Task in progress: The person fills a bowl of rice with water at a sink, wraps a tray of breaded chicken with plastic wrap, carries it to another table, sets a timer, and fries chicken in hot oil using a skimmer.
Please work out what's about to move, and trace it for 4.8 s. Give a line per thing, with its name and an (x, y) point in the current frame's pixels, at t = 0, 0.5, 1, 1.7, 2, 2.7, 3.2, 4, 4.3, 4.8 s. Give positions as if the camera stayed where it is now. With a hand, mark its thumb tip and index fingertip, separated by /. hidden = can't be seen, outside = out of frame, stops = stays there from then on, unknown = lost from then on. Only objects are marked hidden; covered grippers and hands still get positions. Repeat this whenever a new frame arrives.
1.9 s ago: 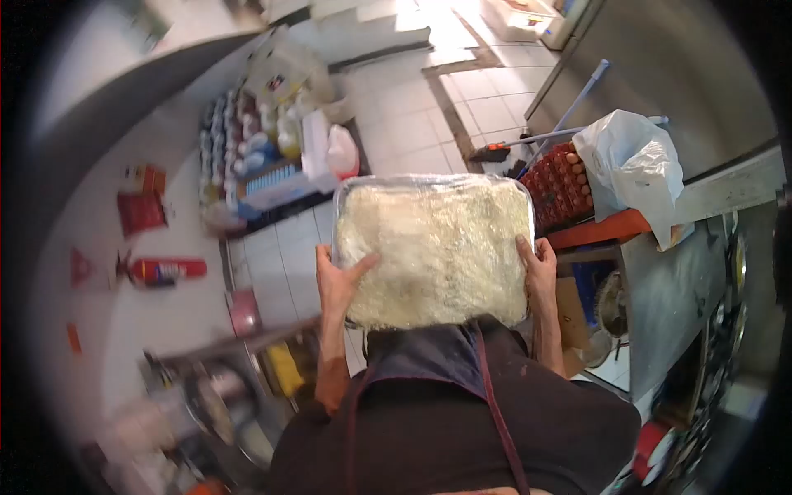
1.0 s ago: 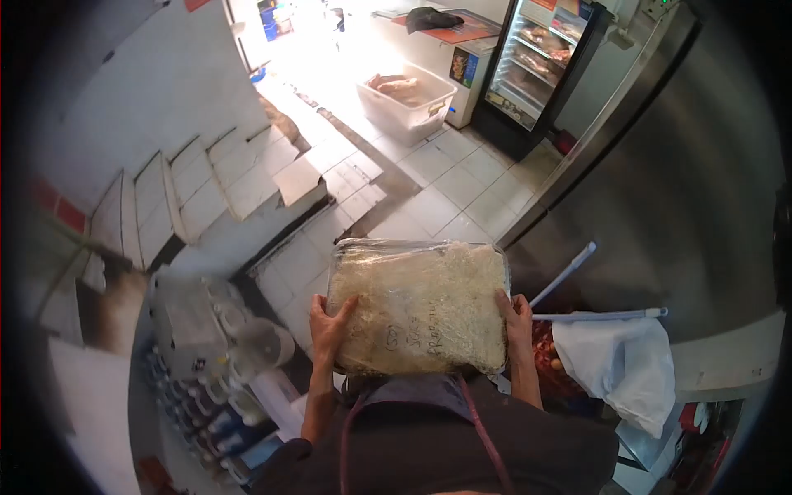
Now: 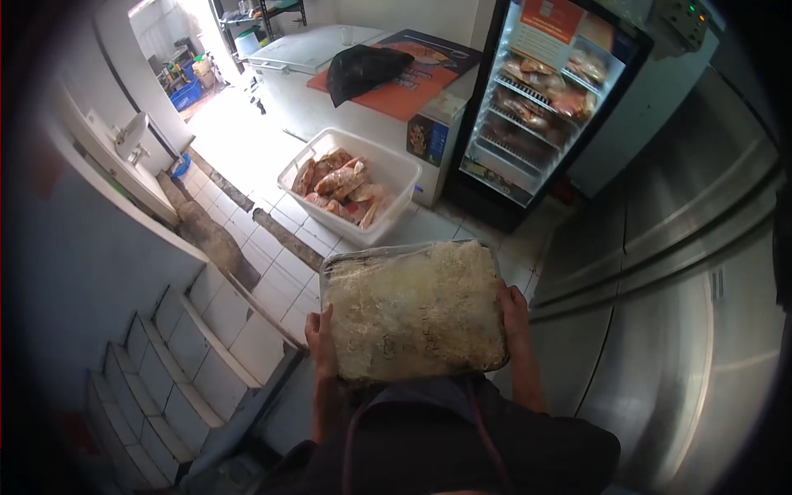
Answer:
plastic-wrapped tray of breaded chicken: (413, 312) (404, 157) (407, 96) (444, 61) (445, 61) (445, 61) hidden hidden hidden hidden
left hand: (324, 304)/(324, 322) (335, 146)/(340, 157) (373, 103)/(375, 109) (436, 80)/(438, 86) (393, 77)/(392, 87) (410, 367)/(412, 372) (418, 367)/(420, 368) outside outside unknown
right hand: (504, 279)/(503, 299) (465, 123)/(467, 141) (434, 64)/(441, 76) (432, 54)/(434, 55) (421, 62)/(422, 63) (296, 154)/(290, 152) (186, 339)/(180, 341) outside unknown

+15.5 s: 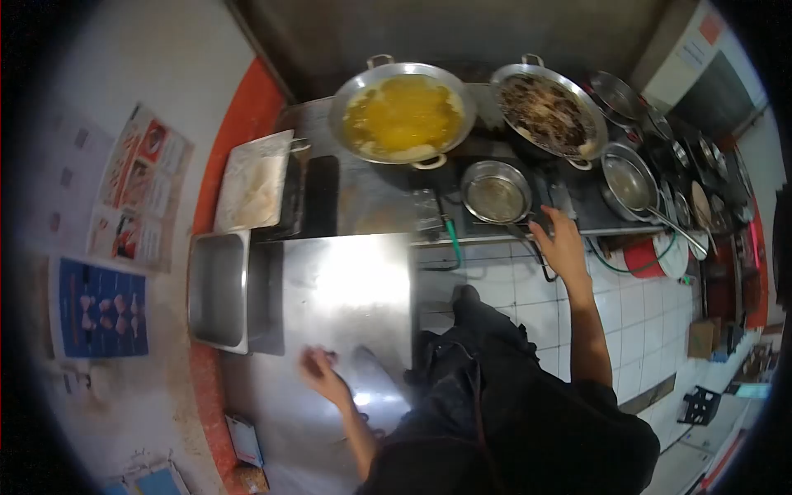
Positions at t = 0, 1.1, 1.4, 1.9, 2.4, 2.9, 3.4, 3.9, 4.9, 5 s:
long-handled metal mesh skimmer: (499, 197) (552, 116) (596, 93) (602, 96) (597, 107) (569, 118) (567, 107) (591, 109) (587, 103) (586, 103)
golden fried chicken pieces: hidden hidden hidden hidden hidden (552, 108) (550, 103) (572, 105) stops
left hand: (316, 354)/(308, 349) (492, 250)/(491, 251) (555, 238)/(552, 239) (563, 235)/(558, 237) (545, 238)/(541, 245) (478, 304)/(478, 306) (483, 292)/(481, 294) stops
right hand: (530, 231)/(542, 215) (611, 225)/(597, 218) (628, 167)/(620, 162) (632, 154)/(629, 147) (622, 151)/(619, 136) (593, 149)/(587, 146) (599, 153)/(591, 149) (619, 160)/(612, 155) (625, 165)/(620, 147) (627, 168)/(620, 150)

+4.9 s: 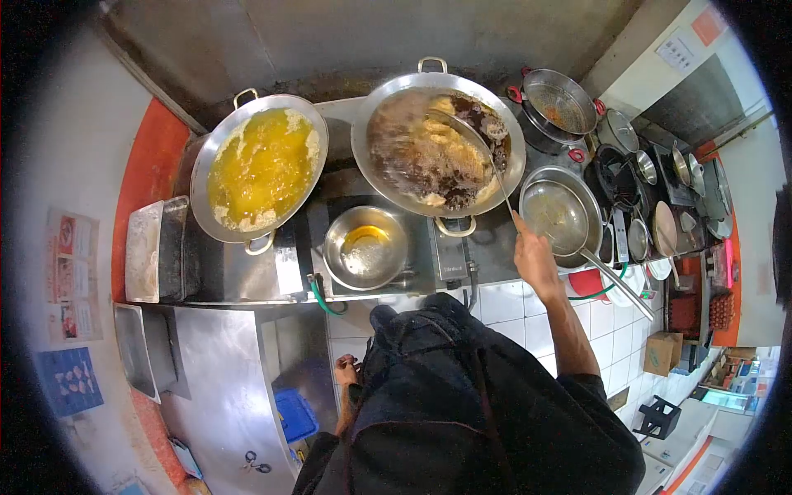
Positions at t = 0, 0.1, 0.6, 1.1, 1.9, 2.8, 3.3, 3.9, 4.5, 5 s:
long-handled metal mesh skimmer: (468, 144) (467, 144) (460, 147) (499, 122) (438, 164) (473, 155) (496, 149) (508, 134) (490, 140) (472, 139)
golden fried chicken pieces: (450, 141) (449, 142) (428, 150) (436, 164) (417, 160) (441, 152) (464, 151) (491, 144) (483, 153) (447, 168)
right hand: (521, 240)/(518, 211) (522, 245)/(518, 215) (524, 264)/(524, 231) (548, 236)/(550, 209) (472, 219)/(467, 213) (495, 232)/(491, 220) (516, 238)/(513, 224) (529, 227)/(531, 211) (530, 247)/(533, 226) (519, 250)/(521, 228)

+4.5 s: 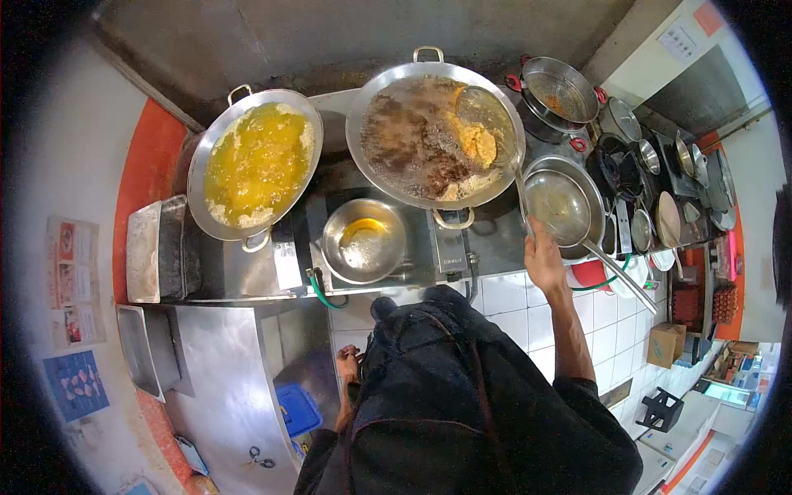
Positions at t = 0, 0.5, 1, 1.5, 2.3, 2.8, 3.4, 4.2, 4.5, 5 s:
long-handled metal mesh skimmer: (488, 130) (468, 129) (502, 135) (479, 149) (414, 130) (426, 104) (442, 123) (421, 131) (424, 145) (475, 96)
golden fried chicken pieces: (478, 144) (440, 160) (440, 160) (440, 160) (440, 160) hidden hidden hidden hidden hidden
right hand: (530, 240)/(533, 218) (518, 243)/(521, 221) (536, 243)/(538, 224) (533, 256)/(532, 236) (489, 235)/(483, 202) (510, 202)/(500, 174) (529, 206)/(516, 182) (510, 229)/(499, 198) (529, 242)/(518, 215) (541, 208)/(539, 175)

